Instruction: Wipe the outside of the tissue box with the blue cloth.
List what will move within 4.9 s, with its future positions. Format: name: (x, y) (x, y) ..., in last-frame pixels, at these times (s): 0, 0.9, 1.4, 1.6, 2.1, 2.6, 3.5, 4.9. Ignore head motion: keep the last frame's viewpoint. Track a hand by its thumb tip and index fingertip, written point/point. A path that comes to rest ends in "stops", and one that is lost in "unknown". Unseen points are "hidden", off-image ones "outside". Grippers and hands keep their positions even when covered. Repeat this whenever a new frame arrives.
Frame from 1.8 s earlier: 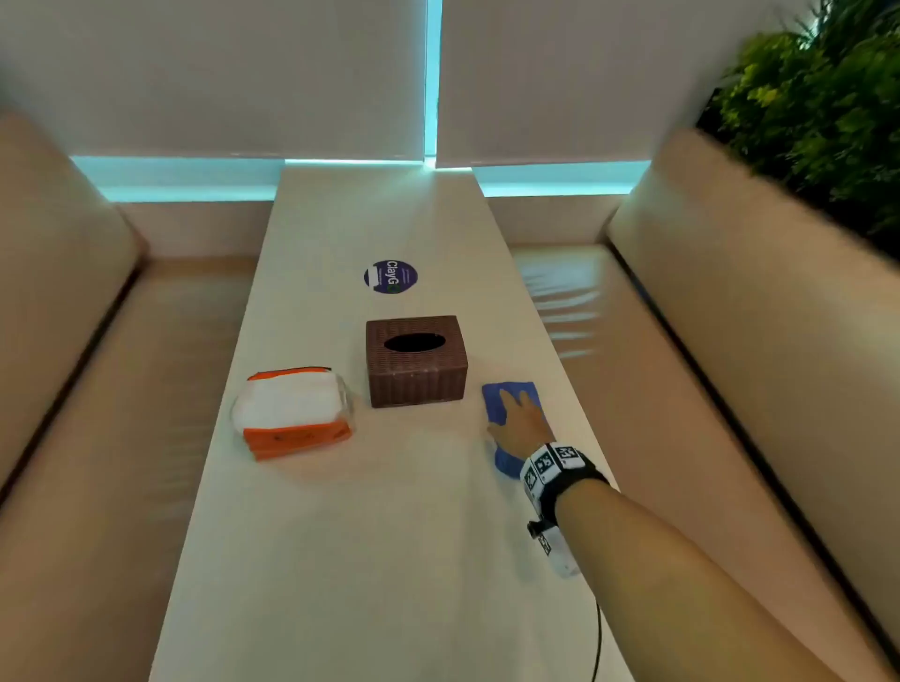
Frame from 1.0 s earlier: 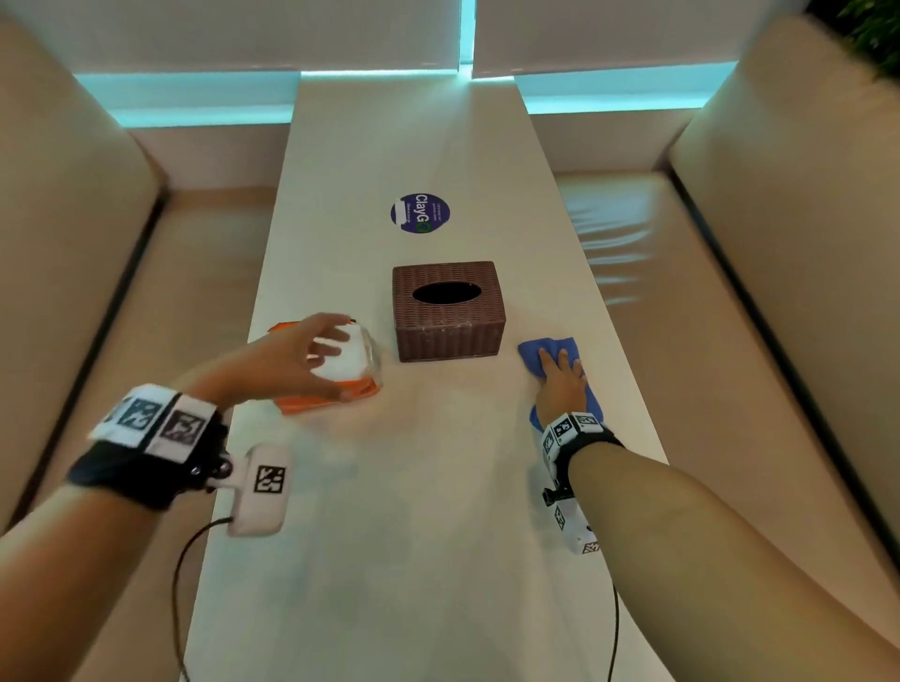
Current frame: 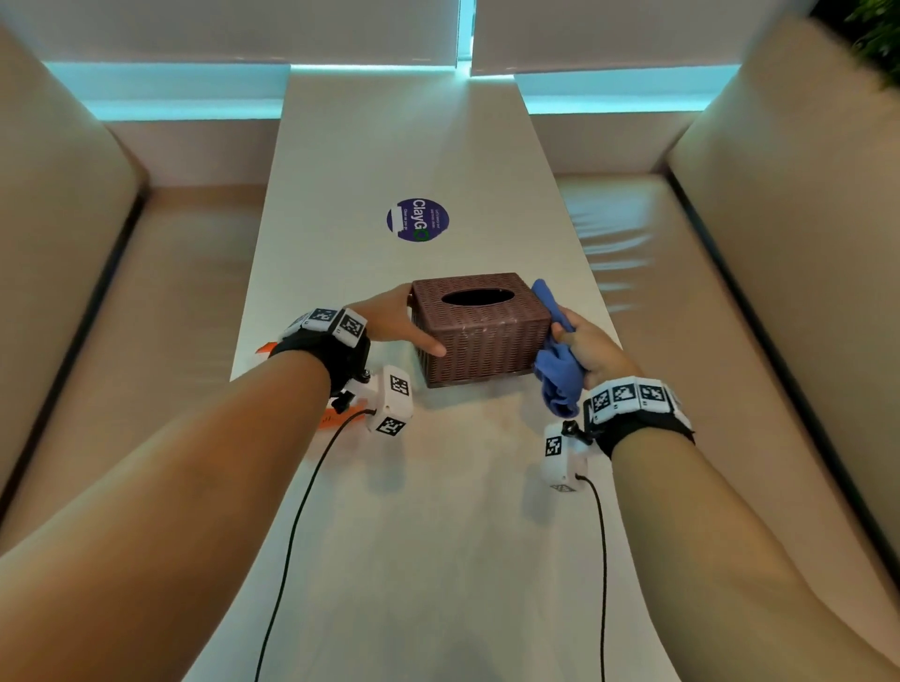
brown woven tissue box: (480, 328) (472, 367) (470, 364) (470, 363) (469, 366) (483, 359) (469, 360) (466, 359)
blue cloth: (557, 359) (488, 359) (520, 369) (529, 364) (526, 364) (484, 389) (514, 377) (518, 372)
left hand: (450, 356)/(449, 305) (452, 333)/(455, 350) (445, 331)/(446, 351) (451, 330)/(449, 350) (462, 335)/(453, 357) (467, 315)/(456, 345) (486, 321)/(453, 345) (473, 318)/(451, 348)
right hand: (552, 325)/(534, 307) (465, 333)/(470, 297) (510, 323)/(494, 309) (509, 319)/(498, 311) (528, 318)/(527, 304) (475, 326)/(477, 305) (520, 326)/(526, 305) (515, 337)/(521, 305)

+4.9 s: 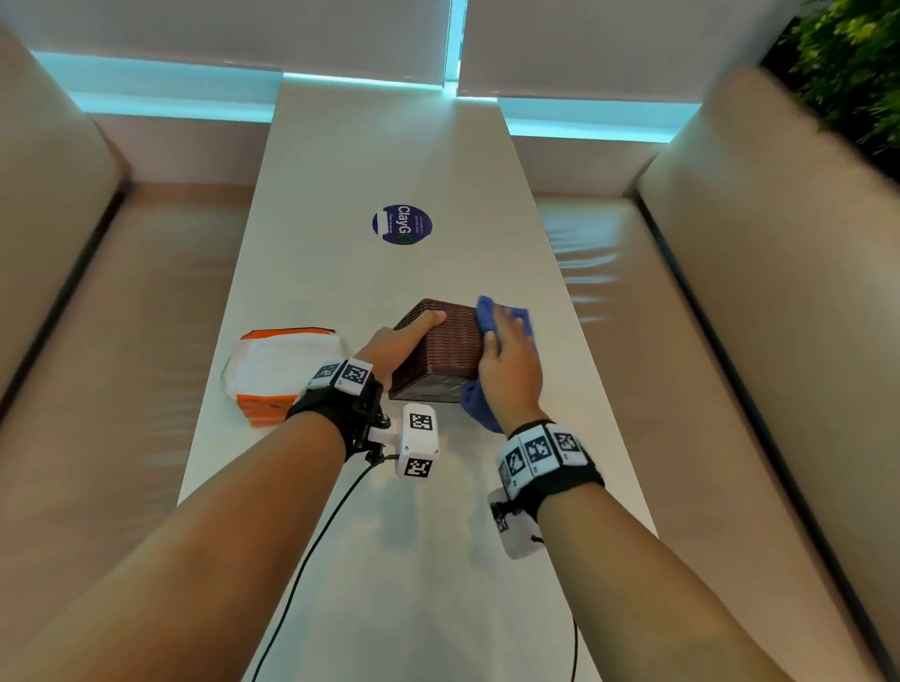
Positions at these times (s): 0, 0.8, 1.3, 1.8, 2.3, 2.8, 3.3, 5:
brown woven tissue box: (444, 350) (446, 351) (475, 340) (468, 351) (450, 360) (453, 359) (461, 346) (445, 360)
blue cloth: (492, 363) (498, 359) (530, 396) (511, 362) (483, 351) (491, 352) (506, 355) (496, 363)
dark brown tissue box base panel: (433, 389) (434, 389) (473, 379) (459, 393) (453, 398) (454, 398) (459, 385) (440, 397)
left hand: (453, 309)/(430, 340) (451, 308)/(432, 342) (425, 299)/(443, 334) (466, 306)/(467, 344) (449, 328)/(463, 351) (453, 326)/(465, 350) (438, 310)/(468, 330) (451, 344)/(453, 358)
right hand: (490, 330)/(496, 301) (496, 321)/(505, 299) (539, 328)/(514, 348) (522, 305)/(531, 283) (479, 318)/(486, 286) (485, 317)/(497, 284) (522, 305)/(499, 308) (482, 327)/(494, 296)

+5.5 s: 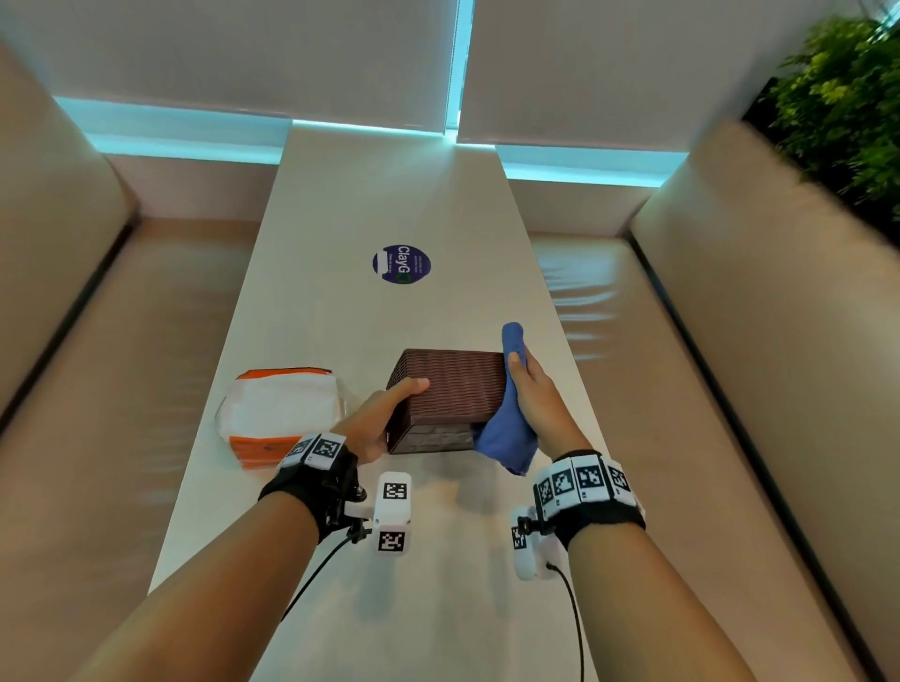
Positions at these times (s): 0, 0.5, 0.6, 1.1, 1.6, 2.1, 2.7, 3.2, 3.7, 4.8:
brown woven tissue box: (450, 399) (464, 370) (462, 377) (453, 392) (447, 393) (455, 389) (467, 387) (463, 358) (456, 383) (433, 402)
blue cloth: (509, 411) (535, 418) (529, 412) (501, 399) (491, 395) (496, 402) (520, 424) (530, 411) (535, 389) (468, 390)
dark brown tissue box base panel: (439, 437) (462, 410) (454, 417) (437, 434) (437, 436) (444, 434) (450, 430) hidden hidden hidden
left hand: (426, 384)/(436, 395) (415, 359)/(436, 366) (415, 374)/(428, 369) (452, 366)/(416, 378) (461, 374)/(396, 369) (486, 369)/(409, 356) (457, 375)/(435, 385) (426, 342)/(441, 343) (429, 385)/(421, 347) (436, 437)/(418, 358)
right hand: (509, 353)/(512, 345) (544, 360)/(514, 380) (538, 349)/(513, 364) (507, 354)/(523, 331) (483, 356)/(496, 322) (503, 359)/(522, 332) (533, 360)/(514, 384) (540, 334)/(513, 334) (513, 341)/(520, 370) (461, 360)/(472, 341)

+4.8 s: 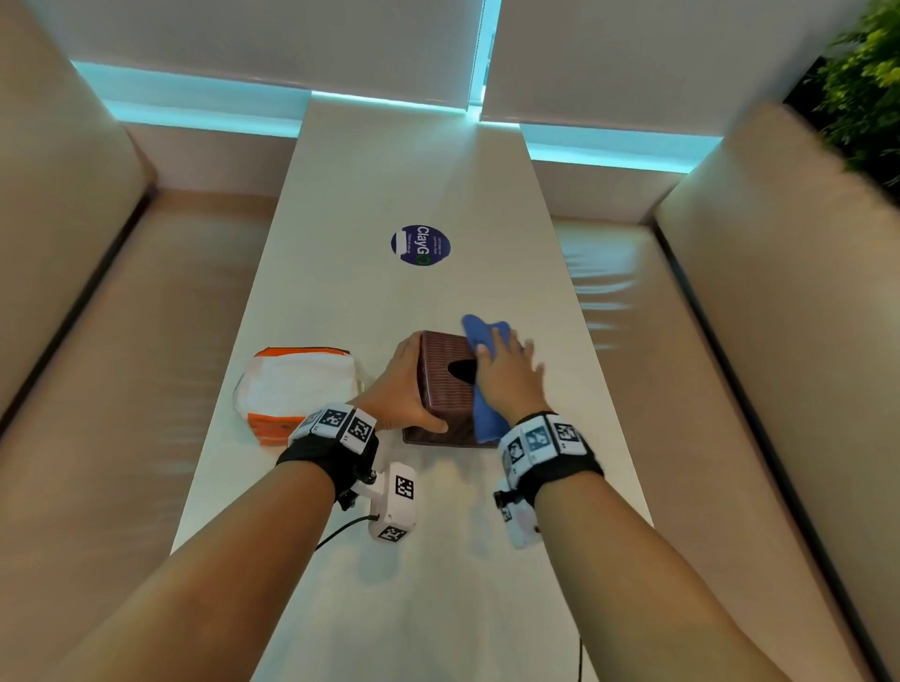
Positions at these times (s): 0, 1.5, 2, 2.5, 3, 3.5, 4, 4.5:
brown woven tissue box: (453, 388) (470, 378) (478, 362) (501, 356) (486, 384) (468, 386) (470, 387) (469, 376)
blue cloth: (488, 377) (523, 399) (542, 426) (574, 412) (565, 407) (521, 395) (476, 399) (455, 389)
dark brown tissue box base panel: hidden hidden hidden (496, 382) (490, 388) (472, 378) (477, 374) (479, 365)
left hand: (455, 424)/(438, 342) (457, 412)/(443, 335) (445, 341)/(447, 349) (446, 447)/(461, 291) (444, 430)/(454, 310) (446, 432)/(428, 330) (440, 429)/(424, 333) (435, 424)/(439, 356)
right hand: (483, 347)/(494, 327) (539, 359)/(544, 354) (540, 349)/(511, 376) (561, 344)/(538, 370) (545, 347)/(524, 374) (515, 349)/(523, 327) (464, 394)/(453, 360) (440, 377)/(428, 345)

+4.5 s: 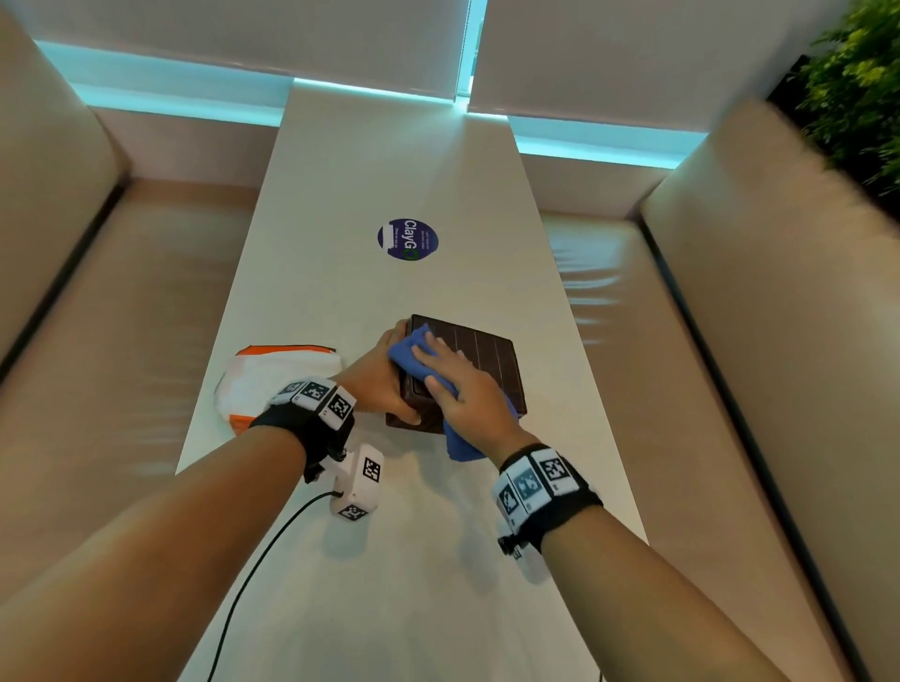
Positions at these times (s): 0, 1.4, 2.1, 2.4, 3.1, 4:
brown woven tissue box: (458, 374) (441, 381) (447, 379) (450, 377) (452, 374) (443, 360)
blue cloth: (444, 388) (474, 361) (449, 353) (415, 368) (402, 368) (530, 404)
dark brown tissue box base panel: (468, 363) (442, 372) (450, 371) (455, 370) (455, 366) (444, 350)
left hand: (424, 423)/(427, 353) (429, 430)/(402, 351) (432, 425)/(405, 345) (430, 416)/(406, 351) (409, 400)/(386, 351) (408, 406)/(399, 319)
right hand: (429, 376)/(416, 343) (455, 348)/(482, 320) (431, 340)/(447, 310) (413, 368)/(403, 334) (387, 366)/(386, 330) (517, 390)/(535, 362)

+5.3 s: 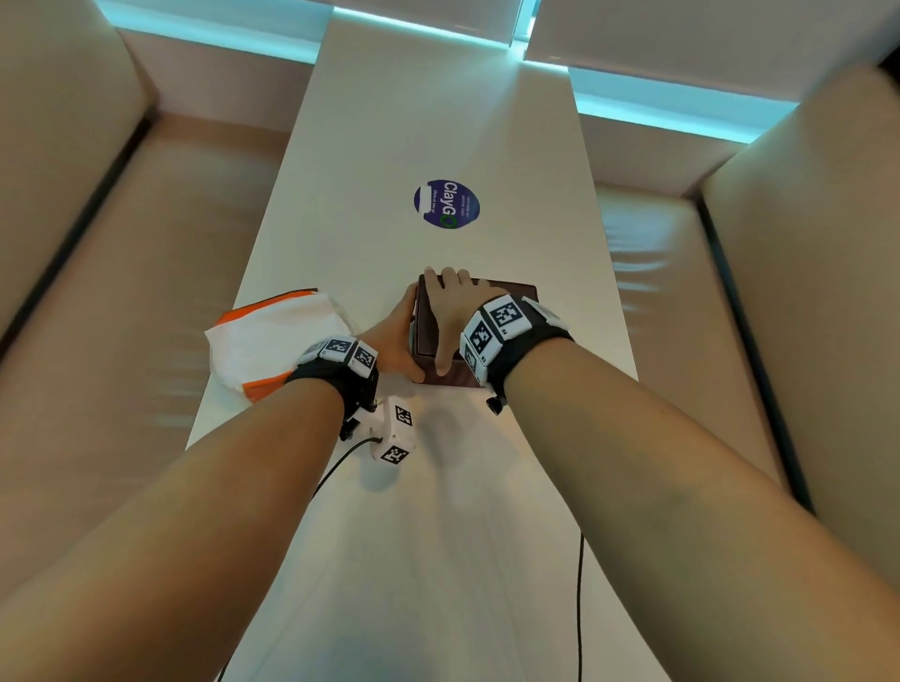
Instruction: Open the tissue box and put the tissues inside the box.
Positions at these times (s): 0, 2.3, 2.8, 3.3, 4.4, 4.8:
dark brown tissue box base panel: (474, 316) (357, 529) stops
stack of white tissues: (277, 340) (277, 340) hidden hidden (257, 347) (239, 314)
orange and clear tissue wrapper: (271, 382) (271, 382) (271, 382) (271, 382) (288, 385) (292, 383)

